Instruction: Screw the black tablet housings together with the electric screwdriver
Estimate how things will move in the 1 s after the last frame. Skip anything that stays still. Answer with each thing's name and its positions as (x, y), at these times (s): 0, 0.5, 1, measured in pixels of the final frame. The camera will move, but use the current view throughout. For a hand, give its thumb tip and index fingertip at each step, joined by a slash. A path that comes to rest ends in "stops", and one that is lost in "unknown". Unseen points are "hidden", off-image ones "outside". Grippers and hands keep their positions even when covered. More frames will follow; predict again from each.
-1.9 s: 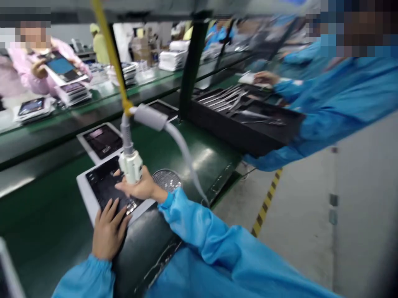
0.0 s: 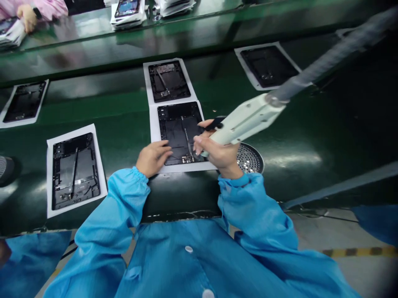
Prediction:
white electric screwdriver: (244, 122) (263, 118) (219, 127)
black tablet housing on white sheet: (181, 132) (183, 134) (128, 100)
left hand: (169, 153)/(170, 150) (160, 152)/(151, 161) (100, 107)/(94, 110)
right hand: (194, 137)/(200, 126) (213, 128)/(222, 118) (194, 135)/(195, 128)

